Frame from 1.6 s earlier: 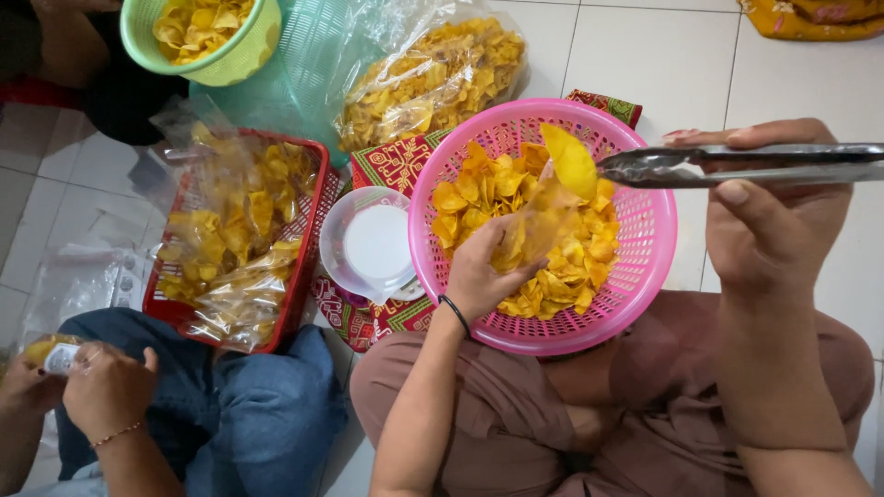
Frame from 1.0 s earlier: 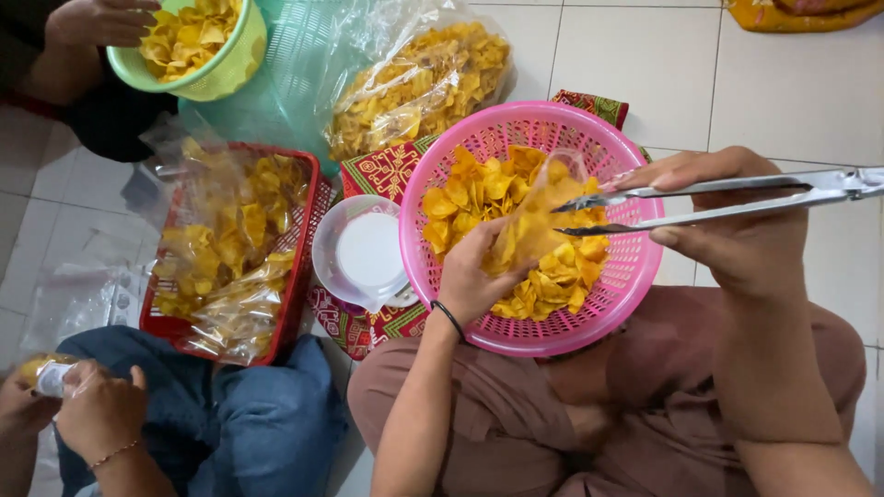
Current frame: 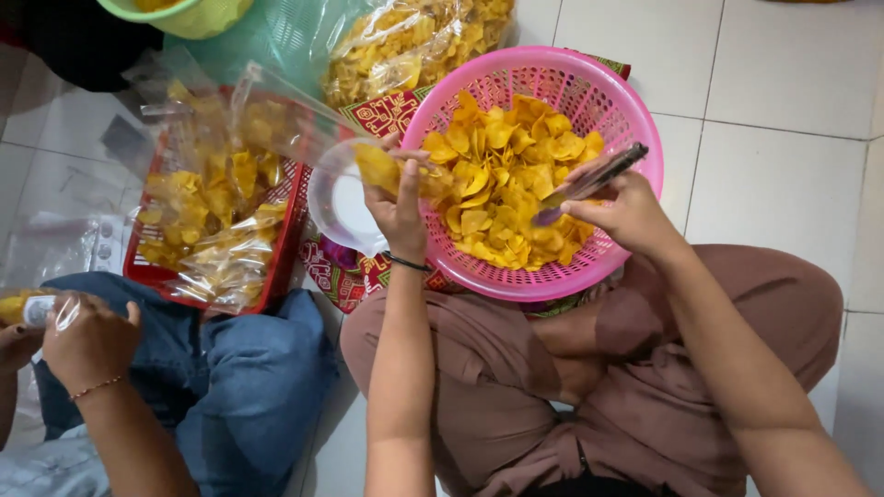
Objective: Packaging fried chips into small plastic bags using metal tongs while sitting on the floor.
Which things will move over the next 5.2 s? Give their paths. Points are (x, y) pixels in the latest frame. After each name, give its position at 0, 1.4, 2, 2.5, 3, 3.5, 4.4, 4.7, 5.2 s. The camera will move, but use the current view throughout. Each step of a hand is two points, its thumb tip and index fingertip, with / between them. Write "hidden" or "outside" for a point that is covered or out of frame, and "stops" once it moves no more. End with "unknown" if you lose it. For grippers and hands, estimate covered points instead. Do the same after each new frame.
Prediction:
metal tongs: (594, 182) (643, 176) (636, 200) (676, 193) (736, 161) (701, 152) (634, 219) (730, 201) (713, 190)
small clear plastic bag of chips: (367, 159) (379, 153) (402, 153) (464, 145) (527, 155) (546, 167) (493, 135) (522, 144) (547, 164)
yellow fried chip: hidden hidden hidden (545, 180) (594, 119) (561, 146) hidden hidden hidden
left hand: (410, 161)/(389, 133) (422, 162)/(404, 134) (443, 162)/(424, 134) (495, 191)/(476, 172) (518, 211)/(496, 165) (524, 213)/(509, 163) (508, 195)/(486, 149) (513, 200)/(491, 155) (521, 204)/(505, 155)
right hand: (565, 213)/(569, 181) (610, 187)/(631, 160) (601, 218)/(613, 191) (636, 204)/(661, 176) (759, 188)/(788, 148) (678, 164)/(730, 125) (606, 247)/(606, 215) (670, 218)/(696, 186) (669, 194)/(723, 165)

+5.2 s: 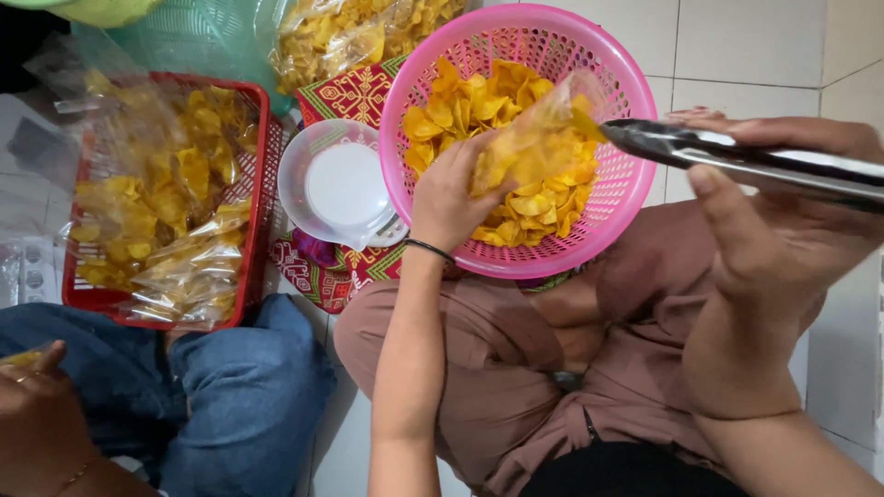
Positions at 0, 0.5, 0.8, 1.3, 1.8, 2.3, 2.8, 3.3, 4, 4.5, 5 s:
metal tongs: (753, 157) (769, 110) (645, 161) (598, 188) (598, 188) (592, 191) (593, 191) (592, 191) (649, 199) (715, 212) (669, 210)
small clear plastic bag of chips: (535, 138) (469, 120) (396, 138) (324, 131) (340, 149) (340, 149) (340, 149) (340, 149) (340, 149) (357, 121) (300, 138)
left hand: (511, 184)/(492, 132) (510, 193)/(483, 130) (444, 161)/(421, 126) (355, 155)/(319, 133) (345, 185)/(321, 173) (415, 254)/(367, 226) (405, 228)/(394, 235) (419, 256)/(369, 217) (434, 279)/(408, 239) (388, 116)/(368, 100) (283, 150)/(280, 149)
right hand: (698, 164)/(768, 129) (764, 161)/(824, 62) (608, 178)/(645, 138) (565, 203)/(589, 161) (565, 204)/(591, 161) (559, 207)/(588, 159) (558, 206)/(587, 158) (555, 207)/(586, 160) (607, 208)/(656, 170) (654, 243)/(710, 205) (614, 226)/(668, 183)

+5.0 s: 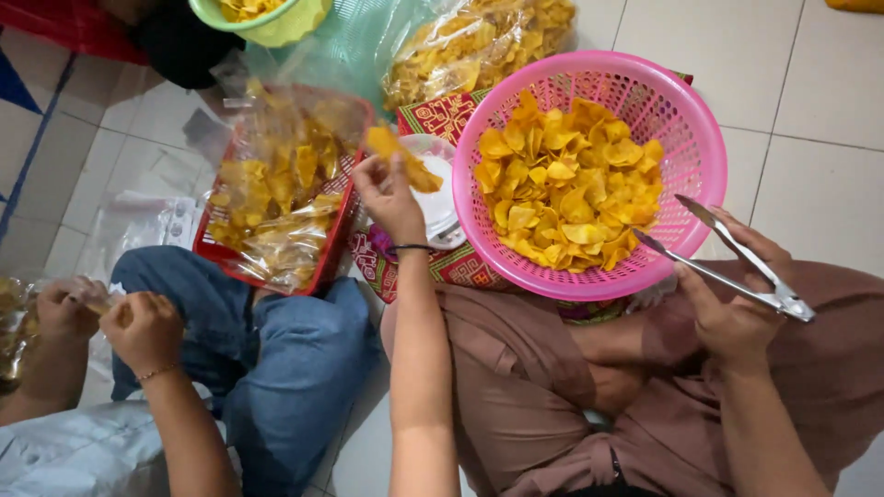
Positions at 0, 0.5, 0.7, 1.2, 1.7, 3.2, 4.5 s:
metal tongs: (729, 262) (633, 257) (620, 249) (671, 218) (666, 223) (712, 212) (709, 162)
small clear plastic bag of chips: (398, 155) (443, 162) (499, 146) (526, 142) (518, 152) (522, 141) (565, 162)
left hand: (380, 161)/(378, 161) (475, 164)/(422, 132) (529, 180)/(517, 185) (546, 184)/(540, 170) (540, 175)/(533, 148) (539, 178)/(537, 155) (565, 216)/(551, 173)
right hand: (669, 270)/(729, 234) (607, 273)/(622, 222) (594, 266)/(607, 231) (637, 242)/(662, 205) (628, 253)/(650, 191) (670, 224)/(695, 195) (643, 165)/(700, 134)

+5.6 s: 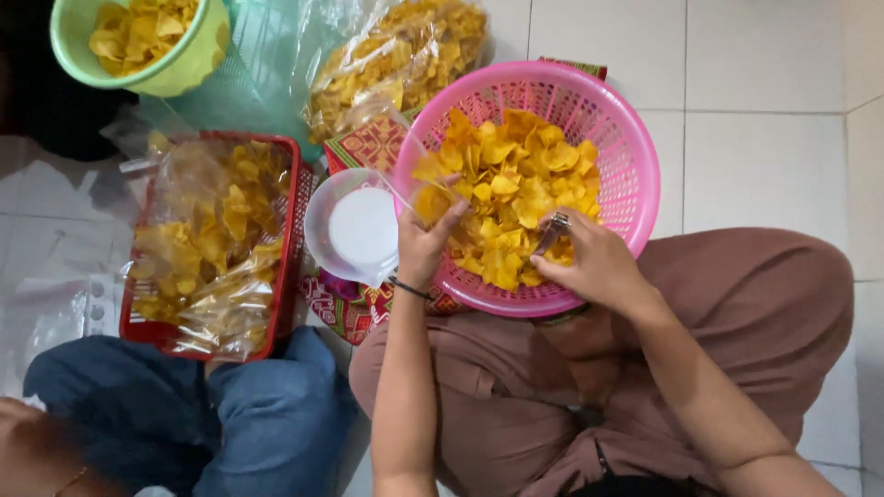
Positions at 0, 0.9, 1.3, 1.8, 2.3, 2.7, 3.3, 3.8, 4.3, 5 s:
metal tongs: (551, 235) (580, 199) (593, 219) (646, 188) (643, 186) (589, 174) (653, 177) (679, 180) (606, 208) (633, 215)
small clear plastic bag of chips: (421, 177) (425, 181) (428, 179) (433, 180) (438, 182) (436, 183) (450, 169) stops
left hand: (467, 208)/(455, 180) (467, 209)/(457, 178) (469, 211)/(460, 178) (475, 210)/(466, 177) (481, 217)/(468, 194) (479, 214)/(466, 199) (479, 208)/(471, 186) (477, 210)/(467, 195) (479, 214)/(468, 202) (479, 211)/(467, 193)
right hand: (542, 265)/(546, 230) (561, 228)/(570, 178) (571, 238)/(576, 192) (611, 211)/(632, 175) (594, 204)/(627, 155) (574, 196)/(574, 160) (619, 200)/(642, 166) (647, 198)/(670, 167) (582, 230)/(600, 202) (611, 238)/(610, 213)

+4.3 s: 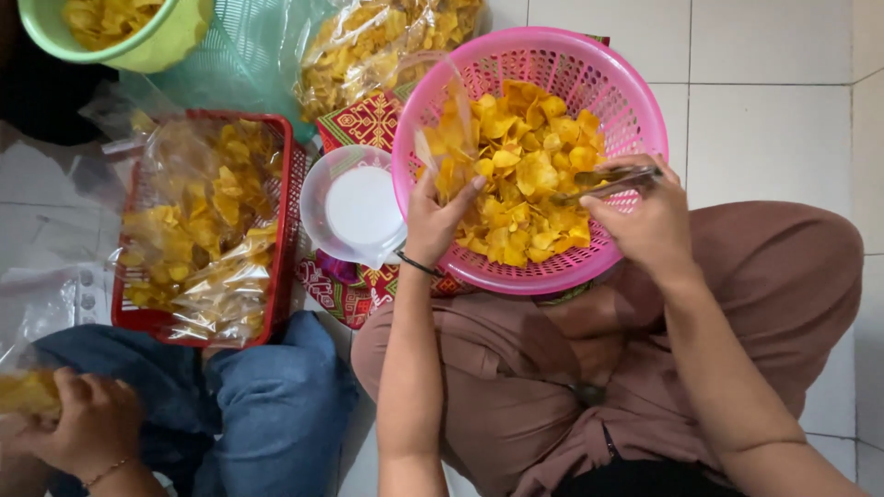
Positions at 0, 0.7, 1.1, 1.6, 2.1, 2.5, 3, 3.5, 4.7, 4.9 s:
metal tongs: (610, 181) (641, 186) (702, 109) (618, 102) (673, 77) (700, 165) (639, 211) (703, 176) (591, 202) (534, 212)
small clear plastic bag of chips: (449, 142) (451, 139) (468, 135) (477, 137) (433, 150) (436, 152) (444, 145) (449, 145) (466, 150) (465, 153)
yellow fried chip: hidden hidden hidden hidden hidden hidden hidden (567, 194) (463, 78) (446, 100)
left hand: (480, 187)/(469, 174) (480, 184)/(467, 165) (492, 192)/(465, 156) (503, 202)/(476, 162) (476, 189)/(474, 149) (464, 181)/(465, 160) (475, 180)/(464, 147) (487, 185)/(469, 148) (510, 204)/(488, 157) (513, 204)/(490, 155)
right hand: (585, 205)/(605, 175) (617, 212)/(617, 185) (652, 128)/(718, 77) (551, 148)/(569, 97) (720, 127)/(725, 48) (657, 201)/(691, 144) (630, 246)/(612, 204) (661, 212)/(677, 166) (528, 189)/(544, 177) (506, 225)/(494, 202)

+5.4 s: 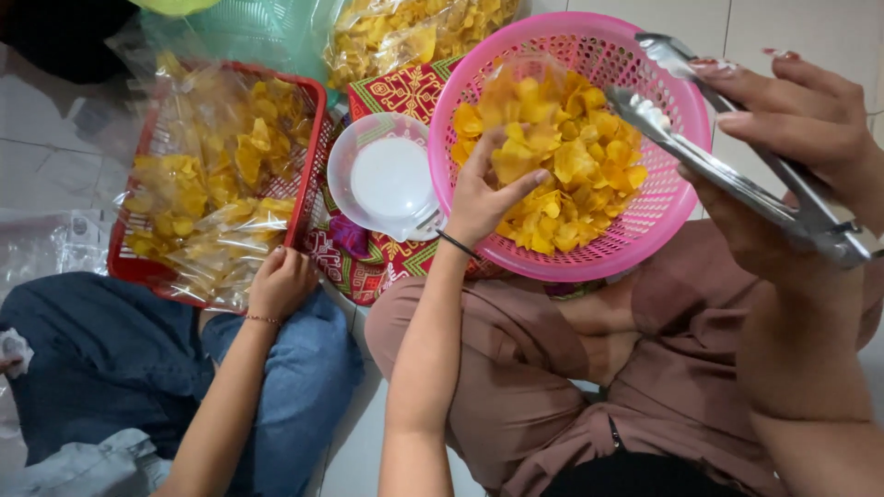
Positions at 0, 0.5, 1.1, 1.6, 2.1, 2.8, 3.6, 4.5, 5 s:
metal tongs: (746, 155) (692, 178) (636, 200) (621, 212) (620, 207) (617, 207) (614, 207) (723, 290) (685, 276)
small clear plastic bag of chips: (521, 124) (474, 126) (388, 143) (403, 139) (402, 116) (350, 109) (235, 130) hidden hidden
left hand: (540, 179)/(515, 136) (506, 160)/(495, 131) (399, 104)/(391, 120) (354, 130)/(347, 129) (408, 129)/(370, 117) (344, 131)/(334, 123) (263, 160)/(263, 165) (691, 340)/(589, 223) (743, 310)/(669, 231)
right hand: (677, 159)/(731, 126) (654, 197)/(696, 154) (613, 222)/(639, 180) (594, 230)/(615, 189) (603, 216)/(625, 182) (599, 216)/(622, 179) (596, 218)/(618, 180) (721, 330)/(734, 261) (702, 317)/(680, 254)

